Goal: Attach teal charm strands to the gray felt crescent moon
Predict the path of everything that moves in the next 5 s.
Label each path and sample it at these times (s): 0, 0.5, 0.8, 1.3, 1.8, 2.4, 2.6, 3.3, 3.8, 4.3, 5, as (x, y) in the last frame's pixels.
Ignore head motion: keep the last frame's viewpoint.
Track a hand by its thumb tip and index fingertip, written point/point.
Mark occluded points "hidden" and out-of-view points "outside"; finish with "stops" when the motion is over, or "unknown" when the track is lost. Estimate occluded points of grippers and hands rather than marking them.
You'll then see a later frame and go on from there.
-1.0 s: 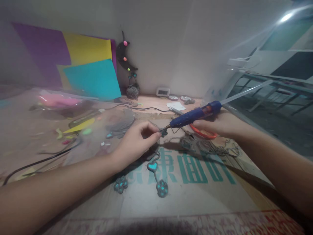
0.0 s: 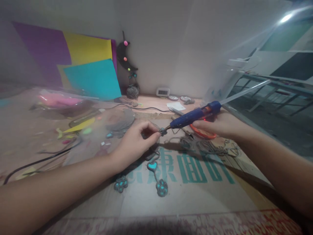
blue hot glue gun: (202, 114) (201, 114) (201, 114) (201, 115) (201, 99) (192, 102) stops
gray felt paw charm: (163, 132) (163, 132) (164, 132) (162, 131) (163, 132) (163, 132) (163, 133) (164, 137) (166, 138) (167, 140) (170, 143)
short gray cord piece: (172, 138) (172, 138) (172, 138) (172, 138) (172, 138) (172, 138) (172, 138) (181, 143) (177, 136) (174, 141) (175, 141)
left hand: (159, 134)/(157, 136) (159, 134)/(156, 136) (159, 135)/(156, 136) (159, 133)/(156, 134) (160, 134)/(157, 135) (159, 134)/(157, 135) (160, 135)/(158, 137) (160, 137)/(159, 137) (163, 138)/(164, 133) (164, 141)/(163, 141) (167, 143)/(166, 143)
right hand: (190, 124)/(196, 125) (190, 123)/(199, 125) (190, 124)/(197, 125) (190, 124)/(194, 124) (197, 104)/(198, 107) (194, 108)/(198, 110) (194, 116)/(196, 117) (180, 132)/(180, 131) (179, 136)/(179, 140) (181, 137)/(177, 144) (176, 141)/(175, 142)

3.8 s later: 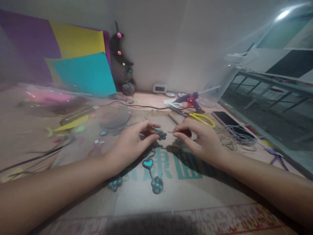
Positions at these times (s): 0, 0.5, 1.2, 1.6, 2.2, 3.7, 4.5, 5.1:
gray felt paw charm: (162, 135) (163, 137) (166, 140) (165, 140) (164, 141) (167, 139) (165, 136) (164, 134)
short gray cord piece: (172, 133) (170, 137) (170, 137) hidden hidden hidden (169, 142) (171, 144)
left hand: (159, 135)/(159, 130) (159, 138)/(159, 138) (162, 140)/(162, 139) (165, 144)/(165, 142) (166, 145)/(163, 146) (163, 140)/(164, 142) (161, 138)/(160, 138) (162, 136)/(159, 138)
right hand: (175, 133)/(175, 136) (177, 134)/(172, 140) (172, 137)/(171, 139) (170, 138)/(170, 139) (169, 140)/(170, 141) (171, 137)/(166, 126) (171, 133)/(169, 127) (166, 136)/(167, 140)

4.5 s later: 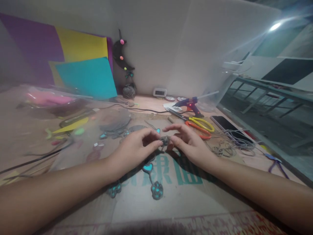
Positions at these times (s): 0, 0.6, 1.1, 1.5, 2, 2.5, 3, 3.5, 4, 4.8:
short gray cord piece: (169, 146) (171, 149) (175, 140) (174, 139) (174, 138) (174, 139) (174, 139) hidden hidden (172, 141)
wooden-handled craft tool: (172, 121) (172, 121) (179, 127) (199, 99) (205, 160) (200, 161) (205, 176) (203, 152) (200, 155) (213, 154)
right hand: (171, 137)/(169, 131) (167, 140)/(167, 144) (180, 123)/(179, 119) (190, 104)/(185, 104) (193, 158)/(185, 155) (188, 158)/(180, 156) (193, 174)/(185, 170) (193, 154)/(184, 148) (190, 156)/(181, 151) (199, 154)/(192, 150)

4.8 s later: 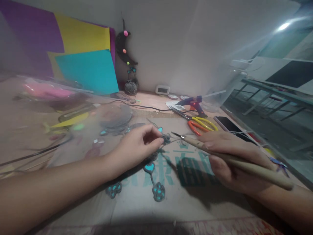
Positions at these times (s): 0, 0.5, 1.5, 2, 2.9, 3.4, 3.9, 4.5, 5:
wooden-handled craft tool: (227, 159) (222, 142) (223, 145) (233, 145) (185, 115) (184, 122) stops
right hand: (207, 157)/(200, 152) (205, 144)/(202, 141) (205, 146)/(201, 142) (213, 145)/(210, 139) (189, 122)/(181, 120) (172, 137)/(175, 136) (169, 145)/(172, 150) (167, 148)/(171, 153) (169, 145)/(171, 150)

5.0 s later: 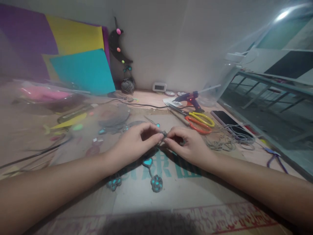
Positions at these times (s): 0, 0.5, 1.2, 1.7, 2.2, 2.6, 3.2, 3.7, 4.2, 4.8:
short gray cord piece: hidden (169, 134) (171, 143) (173, 150) (173, 145) (172, 147) (173, 141) (173, 136) stops
wooden-handled craft tool: (179, 117) (179, 117) (179, 117) (179, 117) (179, 117) (179, 117) (179, 117) (179, 117) (180, 117) (194, 105)
left hand: (163, 135)/(161, 135) (162, 135)/(160, 137) (162, 138)/(158, 140) (162, 138)/(161, 128) (151, 121)/(148, 136) (162, 133)/(161, 134) (159, 135)/(160, 134) (161, 136)/(159, 138) (160, 136)/(160, 137) (159, 135)/(158, 135)
right hand: (165, 140)/(167, 145) (168, 135)/(172, 145) (166, 143)/(167, 145) (167, 138)/(169, 142) (171, 134)/(170, 137) (169, 134)/(170, 138) (169, 138)/(166, 138) (190, 109)/(190, 113) (183, 121)/(176, 115) (197, 106)/(189, 104)

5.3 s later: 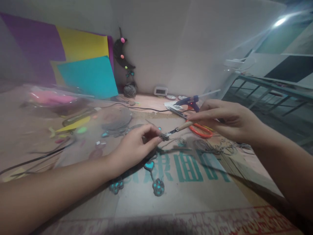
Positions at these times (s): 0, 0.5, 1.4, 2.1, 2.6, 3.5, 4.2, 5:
short gray cord piece: (174, 140) (175, 139) (176, 140) (175, 140) (175, 140) (176, 139) (171, 136) (170, 134)
wooden-handled craft tool: (193, 122) (194, 116) (192, 119) (195, 124) (193, 125) (180, 116) (168, 129) (168, 129)
left hand: (161, 138)/(159, 138) (161, 140)/(160, 140) (162, 141)/(162, 143) (161, 138)/(160, 138) (160, 139)/(160, 140) (161, 139)/(160, 139) (161, 140)/(160, 140) (166, 145)/(165, 144)
right hand: (201, 121)/(187, 122) (198, 116)/(192, 120) (196, 119)/(191, 121) (205, 121)/(196, 123) (202, 126)/(193, 126) (188, 117)/(181, 112) (170, 133)/(171, 137) (173, 129)/(173, 133)

